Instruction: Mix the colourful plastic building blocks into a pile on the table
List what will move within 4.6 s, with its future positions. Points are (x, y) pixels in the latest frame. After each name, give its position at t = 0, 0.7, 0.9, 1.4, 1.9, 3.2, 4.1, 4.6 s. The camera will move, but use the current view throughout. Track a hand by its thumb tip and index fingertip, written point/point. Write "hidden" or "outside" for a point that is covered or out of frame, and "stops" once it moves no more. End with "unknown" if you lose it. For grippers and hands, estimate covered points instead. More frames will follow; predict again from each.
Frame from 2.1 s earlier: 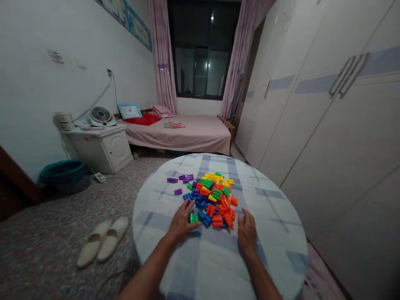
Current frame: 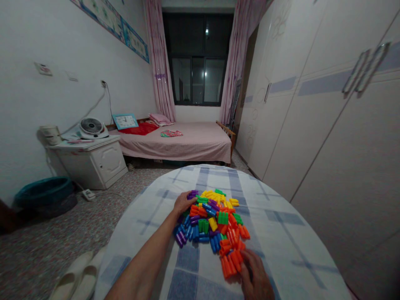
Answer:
pile of colourful plastic building blocks: hidden (219, 225) (214, 224) (218, 224) (225, 223) (220, 217) (215, 216) (213, 216)
right hand: (243, 264)/(240, 253) (243, 264)/(238, 253) (242, 263)/(237, 253) (243, 263)/(238, 254) (243, 263)/(238, 253) (248, 258)/(249, 244) (227, 210)/(222, 205) (234, 196)/(231, 193)

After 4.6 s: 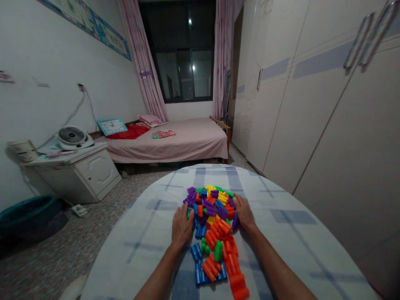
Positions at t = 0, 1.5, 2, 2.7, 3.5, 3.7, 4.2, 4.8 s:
pile of colourful plastic building blocks: (212, 225) (211, 231) (210, 220) (212, 239) (213, 234) (212, 234) (213, 234) (213, 237)
left hand: (192, 212)/(189, 204) (209, 205)/(206, 188) (196, 187)/(197, 182) (209, 222)/(211, 204) (211, 224)/(211, 207) (206, 210)/(204, 194) (196, 235)/(188, 213) (207, 276)/(212, 235)

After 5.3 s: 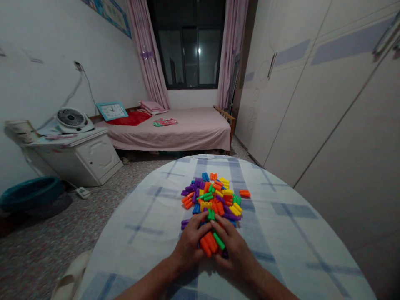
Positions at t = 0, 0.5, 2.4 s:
pile of colourful plastic building blocks: (212, 210) (210, 208) (213, 223)
left hand: (212, 248)/(215, 223) (204, 183)/(202, 176) (182, 211)/(184, 202)
right hand: (217, 253)/(211, 222) (218, 185)/(218, 178) (246, 218)/(240, 209)

